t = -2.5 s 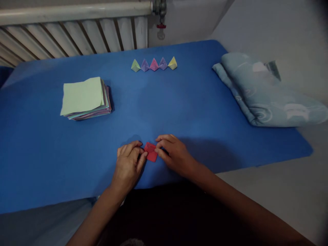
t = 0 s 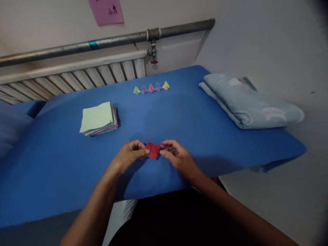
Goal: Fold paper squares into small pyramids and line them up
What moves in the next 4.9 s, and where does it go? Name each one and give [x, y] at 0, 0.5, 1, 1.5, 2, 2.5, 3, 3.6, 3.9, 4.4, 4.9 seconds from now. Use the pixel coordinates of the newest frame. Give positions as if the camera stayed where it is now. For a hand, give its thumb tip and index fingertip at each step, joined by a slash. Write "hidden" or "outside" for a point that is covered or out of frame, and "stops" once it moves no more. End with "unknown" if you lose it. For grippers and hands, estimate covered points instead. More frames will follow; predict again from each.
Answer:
red folded paper: [153, 150] [151, 152] [153, 152] [153, 159] [154, 161] [155, 160] [154, 158] [152, 156] stops
left hand: [151, 151]/[145, 152] [150, 154]/[145, 154] [150, 151]/[152, 152] [150, 165]/[153, 161] [151, 165]/[154, 164] [151, 165]/[156, 159] [152, 163]/[155, 160] [148, 161]/[149, 161] [148, 158]/[147, 161] stops
right hand: [160, 150]/[161, 145] [153, 155]/[158, 161] [156, 150]/[154, 150] [161, 162]/[153, 159] [164, 163]/[154, 161] [161, 164]/[156, 160] [160, 162]/[158, 162] [158, 156]/[158, 159] [159, 156]/[159, 159] stops

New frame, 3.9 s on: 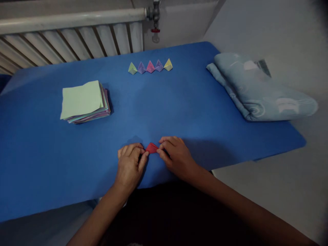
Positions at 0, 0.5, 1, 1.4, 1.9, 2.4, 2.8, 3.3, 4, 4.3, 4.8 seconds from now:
red folded paper: [152, 148] [152, 148] [152, 148] [151, 149] [152, 148] [154, 148] [153, 148] [155, 147] [154, 143] [154, 140] [149, 137]
left hand: [147, 151]/[146, 153] [147, 150]/[145, 152] [147, 150]/[144, 152] [145, 150]/[142, 148] [144, 160]/[153, 151] [148, 160]/[155, 149] [149, 158]/[154, 150] [153, 151]/[151, 151] [152, 148]/[151, 147] [151, 144]/[150, 144] [146, 140]/[146, 139]
right hand: [159, 148]/[159, 151] [159, 147]/[159, 150] [157, 146]/[159, 148] [158, 147]/[162, 149] [159, 147]/[163, 149] [160, 146]/[164, 149] [161, 147]/[161, 148] [161, 148]/[160, 149] [156, 145]/[154, 143] [155, 143]/[150, 138] [150, 139]/[146, 130]

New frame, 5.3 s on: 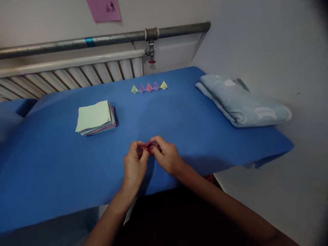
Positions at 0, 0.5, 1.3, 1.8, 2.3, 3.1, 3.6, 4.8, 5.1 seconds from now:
red folded paper: [148, 146] [148, 150] [149, 153] [150, 157] stops
left hand: [148, 147]/[146, 146] [146, 148]/[144, 147] [153, 157]/[146, 151] [152, 158]/[150, 166] [154, 159]/[152, 167] [144, 159]/[152, 157] [148, 161]/[152, 158] [148, 153]/[146, 155] [147, 152]/[145, 156]
right hand: [153, 146]/[148, 145] [154, 148]/[149, 148] [148, 153]/[149, 154] [151, 150]/[150, 158] [151, 148]/[151, 155] [149, 149]/[148, 152] [154, 159]/[151, 156] [154, 151]/[154, 155] [154, 150]/[155, 155]

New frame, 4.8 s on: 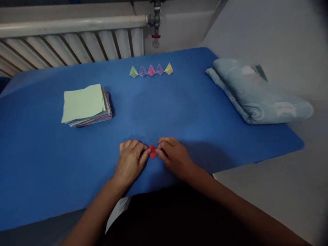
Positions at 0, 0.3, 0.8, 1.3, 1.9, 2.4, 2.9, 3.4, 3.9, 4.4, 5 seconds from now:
left hand: [150, 150]/[147, 152] [149, 149]/[146, 152] [149, 148]/[146, 152] [148, 148]/[146, 152] [147, 147]/[141, 150] [151, 148]/[154, 147] [147, 152]/[148, 152] [152, 154]/[148, 147] [156, 153]/[154, 148] [154, 148]/[156, 151] [153, 157]/[155, 154]
right hand: [158, 148]/[157, 152] [157, 147]/[158, 152] [155, 148]/[158, 149] [154, 146]/[158, 149] [155, 147]/[158, 149] [160, 147]/[160, 148] [169, 148]/[169, 151] [158, 156]/[158, 150] [159, 154]/[162, 159] [159, 149]/[158, 150] [161, 155]/[158, 154]

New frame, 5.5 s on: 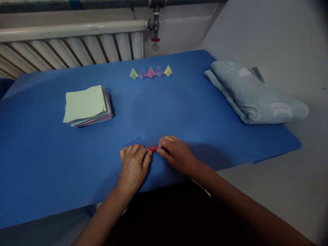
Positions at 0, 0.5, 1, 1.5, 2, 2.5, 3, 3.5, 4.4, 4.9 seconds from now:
left hand: [151, 152]/[151, 153] [149, 150]/[150, 155] [150, 147]/[151, 152] [149, 148]/[150, 153] [149, 148]/[148, 153] [149, 150]/[148, 153] [149, 159]/[155, 151] [150, 160]/[155, 151] [145, 162]/[153, 152] [144, 164]/[150, 154]

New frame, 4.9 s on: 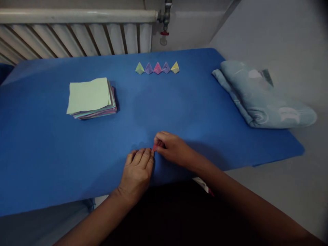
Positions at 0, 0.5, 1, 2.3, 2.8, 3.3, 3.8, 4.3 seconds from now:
red folded paper: [155, 148] [155, 149] [157, 147] [158, 149] [157, 149] [156, 148] [153, 102] [151, 108]
left hand: [148, 162]/[154, 152] [148, 162]/[154, 152] [147, 163]/[154, 152] [146, 162]/[153, 151] [139, 146]/[144, 139] [149, 115]/[154, 112] [141, 102]/[143, 100] [147, 107]/[150, 105]
right hand: [158, 148]/[157, 149] [158, 147]/[160, 149] [162, 146]/[162, 146] [163, 146]/[161, 145] [165, 151]/[156, 146] [162, 145]/[155, 147] [158, 104]/[155, 105] [153, 108]/[151, 110]

